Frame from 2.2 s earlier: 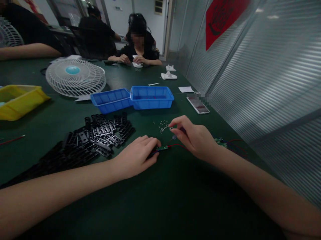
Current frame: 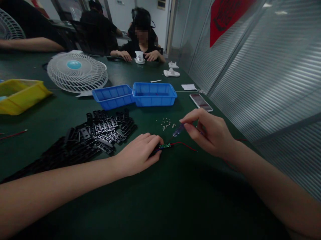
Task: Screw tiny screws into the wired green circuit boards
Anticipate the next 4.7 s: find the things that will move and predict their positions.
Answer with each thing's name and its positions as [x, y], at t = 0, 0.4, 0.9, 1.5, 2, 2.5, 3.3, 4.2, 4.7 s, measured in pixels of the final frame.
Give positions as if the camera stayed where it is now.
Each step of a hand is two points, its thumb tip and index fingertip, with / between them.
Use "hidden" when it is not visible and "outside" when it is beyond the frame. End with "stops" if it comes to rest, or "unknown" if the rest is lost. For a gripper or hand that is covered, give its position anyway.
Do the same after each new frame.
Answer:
small screwdriver with translucent purple-blue handle: [178, 131] [177, 131] [180, 133] [173, 131] [182, 137] [179, 133] [179, 128] [178, 128] [183, 132]
right hand: [186, 129]/[183, 124] [184, 128]/[184, 123] [184, 127]/[185, 130] [184, 129]/[176, 124] [183, 127]/[191, 133] [183, 129]/[180, 123] [186, 122]/[186, 121] [185, 128]/[183, 120] [184, 122]/[190, 127]

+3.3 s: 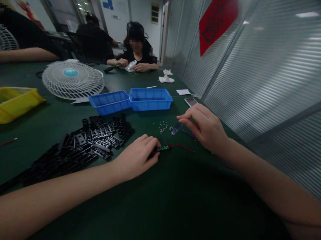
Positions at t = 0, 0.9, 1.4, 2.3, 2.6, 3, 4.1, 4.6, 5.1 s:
small screwdriver with translucent purple-blue handle: [176, 129] [174, 128] [179, 132] [173, 129] [178, 132] [180, 132] [179, 135] [173, 128] [180, 134]
right hand: [182, 122]/[182, 122] [181, 128]/[179, 120] [180, 123]/[186, 128] [183, 125]/[175, 120] [181, 122]/[187, 128] [184, 123]/[175, 124] [180, 127]/[183, 133] [181, 125]/[180, 120] [181, 122]/[189, 129]

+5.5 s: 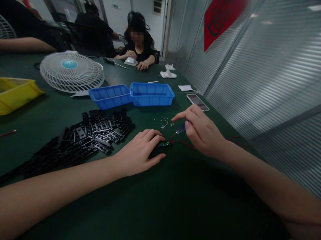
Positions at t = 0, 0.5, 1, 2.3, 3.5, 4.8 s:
small screwdriver with translucent purple-blue handle: [180, 129] [175, 125] [182, 132] [181, 130] [183, 132] [177, 124]
left hand: [165, 155]/[166, 142] [161, 149]/[163, 145] stops
right hand: [185, 124]/[176, 119] [185, 119]/[177, 115] [181, 123]/[187, 130] [185, 121]/[177, 119] [184, 124]/[183, 128] [183, 124]/[175, 114]

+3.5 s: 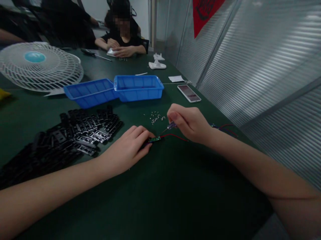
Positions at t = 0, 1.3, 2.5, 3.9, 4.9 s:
small screwdriver with translucent purple-blue handle: [171, 125] [163, 117] [167, 124] [169, 127] [166, 125]
right hand: [171, 117]/[171, 121] [169, 117]/[160, 107] [166, 118]/[174, 120] [166, 117]/[171, 122] [168, 117]/[161, 118]

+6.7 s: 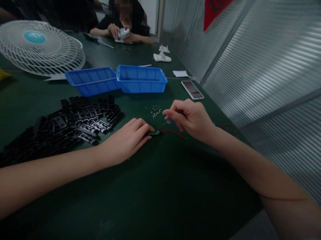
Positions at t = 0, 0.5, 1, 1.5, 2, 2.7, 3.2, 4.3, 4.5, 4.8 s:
small screwdriver with translucent purple-blue handle: [170, 121] [169, 123] [171, 123] [167, 119] [169, 122] [168, 123] [162, 114] [163, 117] [165, 118] [170, 127]
right hand: [166, 112]/[170, 119] [173, 116]/[166, 115] [169, 113]/[177, 120] [168, 113]/[167, 114] [173, 116]/[167, 112] [174, 115]/[164, 115] [172, 108]/[166, 104] [174, 113]/[167, 109] [172, 111]/[173, 111] [170, 118]/[174, 123]

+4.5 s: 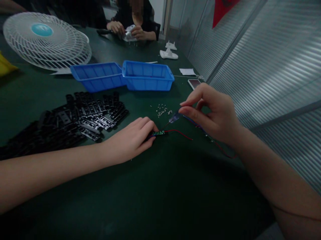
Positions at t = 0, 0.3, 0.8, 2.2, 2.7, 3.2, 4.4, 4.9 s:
small screwdriver with translucent purple-blue handle: [175, 118] [178, 127] [184, 127] [175, 119] [176, 124] [182, 122] [181, 119] [175, 121]
right hand: [183, 111]/[183, 111] [180, 119]/[183, 123] [172, 128]/[183, 128] [172, 117]/[175, 116] [178, 122]/[172, 112] [178, 117]/[186, 120] [177, 112]/[184, 121] [177, 115]/[175, 114]

